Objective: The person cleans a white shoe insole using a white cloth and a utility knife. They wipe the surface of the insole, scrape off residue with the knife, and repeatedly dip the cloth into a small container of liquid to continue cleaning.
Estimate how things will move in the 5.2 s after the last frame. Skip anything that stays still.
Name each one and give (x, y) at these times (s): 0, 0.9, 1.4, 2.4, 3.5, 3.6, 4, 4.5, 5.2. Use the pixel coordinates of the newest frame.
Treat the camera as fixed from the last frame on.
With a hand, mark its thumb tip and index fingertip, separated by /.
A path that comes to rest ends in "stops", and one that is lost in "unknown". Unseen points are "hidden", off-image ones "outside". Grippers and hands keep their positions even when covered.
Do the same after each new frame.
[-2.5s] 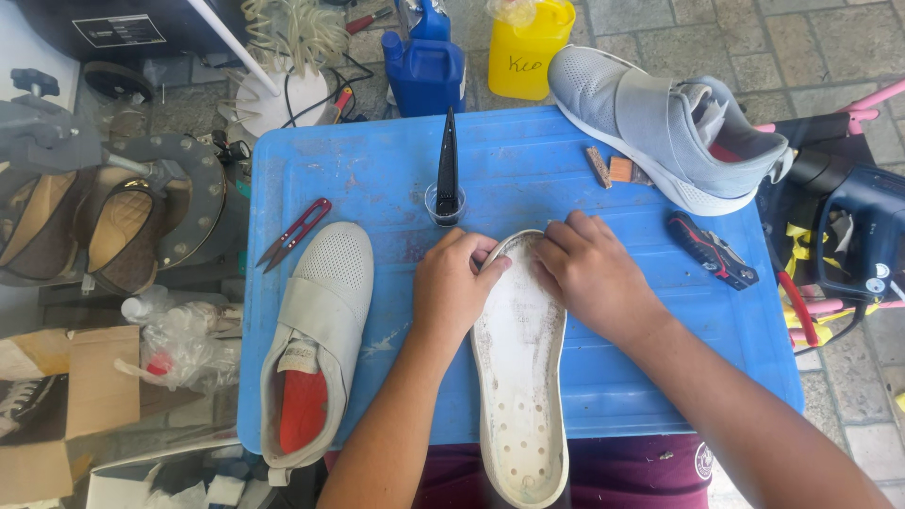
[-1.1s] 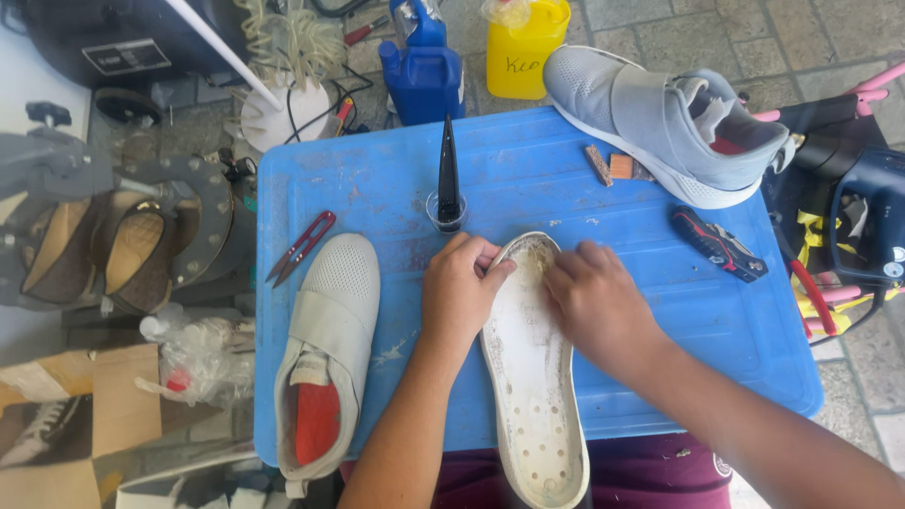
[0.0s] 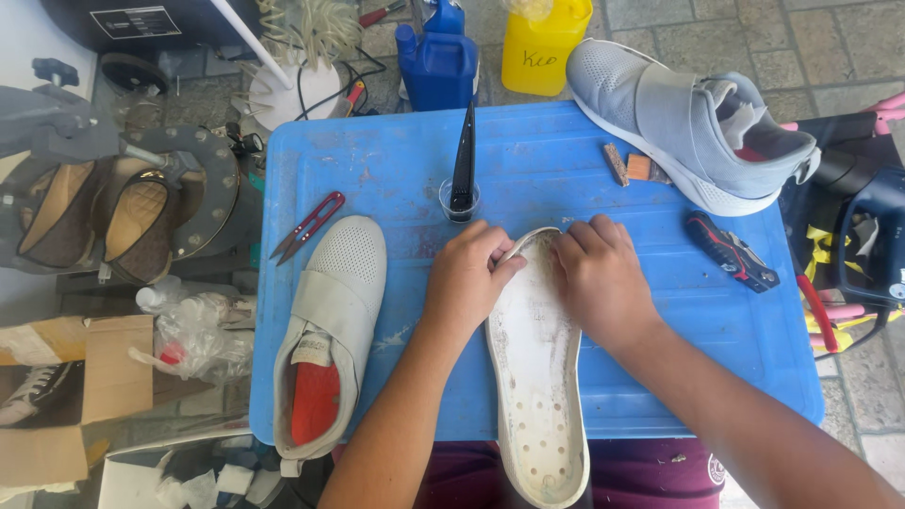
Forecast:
small soiled cloth wad: hidden hidden hidden hidden hidden hidden hidden (571, 261) (457, 195)
left hand: (523, 260)/(506, 252) (524, 255)/(507, 248) (526, 253)/(510, 247) (526, 254)/(509, 247) (526, 257)/(508, 250) (525, 258)/(508, 249) (526, 257)/(509, 249) (558, 279)/(554, 240) (456, 201)/(451, 185)
right hand: (557, 258)/(558, 253) (590, 313)/(560, 297) (579, 328)/(552, 319) (547, 324)/(550, 319) (551, 302)/(546, 298) (548, 275)/(550, 269) (558, 307)/(551, 299) (590, 261)/(587, 244) (572, 266)/(577, 240)

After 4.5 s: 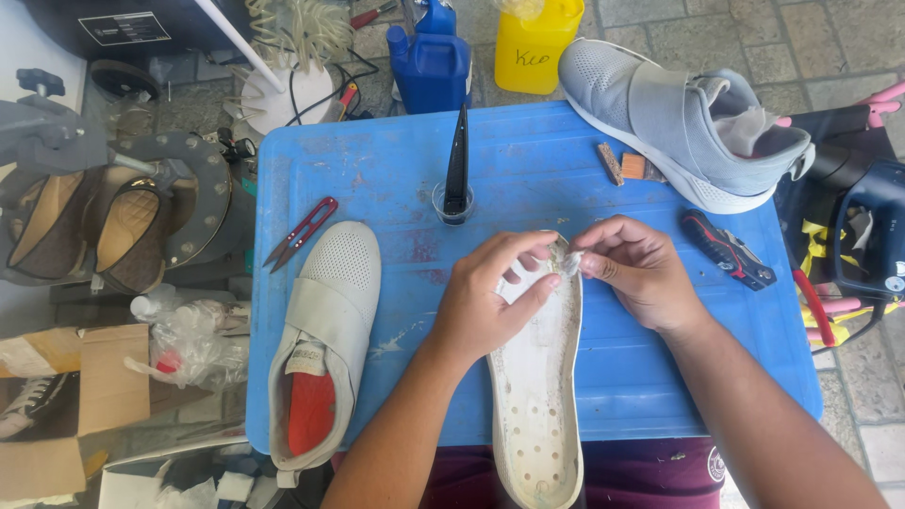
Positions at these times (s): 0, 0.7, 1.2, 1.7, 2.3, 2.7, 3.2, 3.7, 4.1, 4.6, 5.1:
white shoe sole: (536, 370) (536, 370) (536, 370) (536, 370) (536, 370) (533, 363) (527, 342) (542, 342) stops
small soiled cloth wad: (567, 262) (452, 197) (455, 202) (464, 200) (529, 268) hidden hidden hidden (583, 288) (586, 269) (589, 260)
left hand: (554, 279)/(549, 241) (450, 203)/(446, 187) (453, 206)/(449, 198) (460, 198)/(454, 191) (553, 269)/(543, 255) (513, 301)/(480, 268) (541, 268)/(536, 229) (567, 286)/(592, 200) (563, 289)/(602, 212) (559, 292)/(598, 218) (563, 299)/(599, 225)
right hand: (586, 261)/(583, 244) (568, 266)/(572, 240) (574, 263)/(577, 241) (580, 259)/(585, 236) (581, 269)/(581, 245) (545, 286)/(540, 271) (583, 255)/(585, 239) (592, 275)/(592, 252) (578, 299)/(590, 280) (585, 283)/(590, 267) (588, 274)/(595, 256)

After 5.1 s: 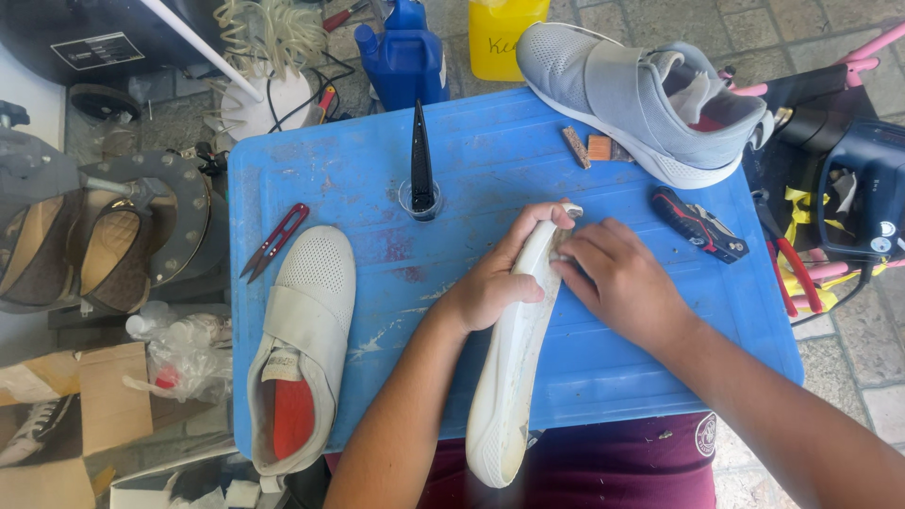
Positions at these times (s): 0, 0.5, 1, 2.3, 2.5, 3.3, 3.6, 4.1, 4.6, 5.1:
left hand: (531, 297)/(564, 220) (532, 294)/(561, 217) (535, 296)/(561, 220) (545, 254)/(543, 236) (553, 258)/(548, 233) (539, 252)/(532, 234) (534, 249)/(527, 229) (533, 250)/(529, 224) (527, 249)/(521, 227) (522, 246)/(517, 230)
right hand: (558, 270)/(563, 252) (557, 281)/(561, 270) (551, 310)/(555, 298) (557, 293)/(559, 277) (571, 256)/(576, 245) (562, 256)/(570, 250) (563, 239)/(572, 233) (549, 286)/(551, 272) (548, 281)/(553, 272) (549, 276)/(556, 269)

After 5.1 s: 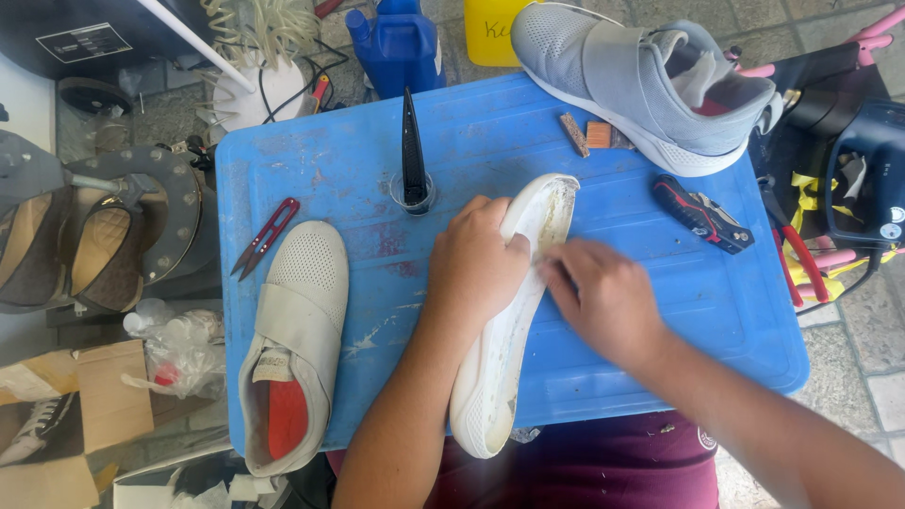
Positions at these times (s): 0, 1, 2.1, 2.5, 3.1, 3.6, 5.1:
white shoe sole: (509, 320) (516, 300) (515, 293) (509, 295) (509, 296) (509, 299) (510, 309)
small soiled cloth wad: hidden hidden hidden hidden (528, 299) (683, 305) hidden
white cloth piece: (696, 79) (696, 79) (696, 79) (696, 79) (696, 79) (696, 79) (719, 99)
left hand: (516, 237)/(511, 221) (521, 229)/(523, 200) (526, 231)/(513, 192) (526, 230)/(509, 188) (526, 232)/(508, 193) (525, 238)/(509, 187) (686, 92)/(686, 85)
right hand: (544, 267)/(551, 260) (544, 282)/(551, 271) (568, 272)/(542, 262) (539, 317)/(529, 310) (536, 312)/(527, 293) (710, 309)/(707, 285) (709, 172)/(794, 116)

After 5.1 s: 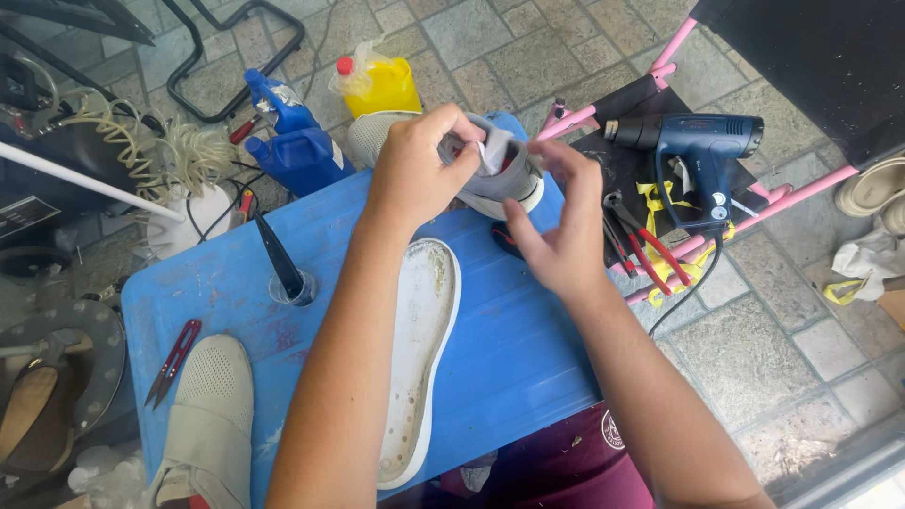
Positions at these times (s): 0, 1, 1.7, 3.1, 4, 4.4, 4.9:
white cloth piece: (492, 150) (406, 273) (393, 292) (381, 293) (355, 289) (295, 282) (251, 290)
left hand: (473, 147)/(470, 142) (403, 278)/(374, 231) (375, 292)/(371, 268) (365, 292)/(363, 277) (335, 294)/(333, 280) (228, 277)/(229, 267) (227, 288)/(210, 269)
right hand: (512, 206)/(545, 153) (425, 250)/(414, 224) (400, 292)/(385, 277) (407, 293)/(393, 292) (368, 302)/(355, 276) (312, 282)/(296, 269) (270, 280)/(250, 279)

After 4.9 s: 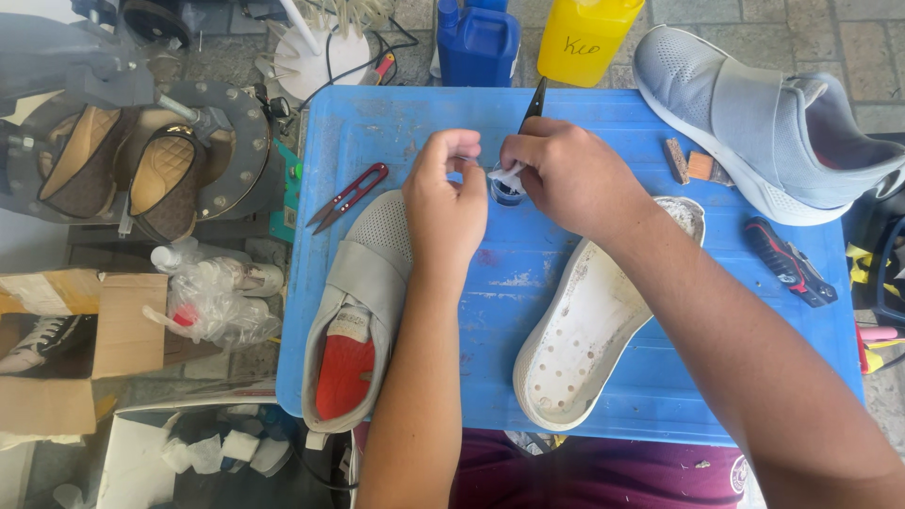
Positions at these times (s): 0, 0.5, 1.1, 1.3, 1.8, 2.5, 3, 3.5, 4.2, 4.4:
white shoe sole: (597, 311) (597, 311) (597, 311) (597, 311) (597, 311) (607, 313) (631, 341) (638, 340) (648, 320) (653, 314)
white cloth piece: (508, 177) (502, 183) (507, 179) (519, 172) (552, 166) (697, 262) (697, 270) (696, 268) (736, 218) (724, 202)
left hand: (472, 163)/(473, 135) (514, 211)/(499, 129) (511, 210)/(497, 130) (505, 210)/(494, 130) (474, 175)/(478, 114) (617, 255)/(610, 219) (648, 307)/(681, 206) (652, 303)/(685, 192) (660, 296)/(689, 211) (665, 294)/(679, 189)
right hand: (527, 175)/(511, 165) (517, 189)/(509, 179) (527, 182)/(507, 170) (536, 167)/(518, 157) (560, 178)/(558, 151) (694, 277)/(695, 255) (690, 277)/(695, 262) (691, 278)/(697, 264) (729, 220)/(739, 208) (708, 206)/(719, 194)

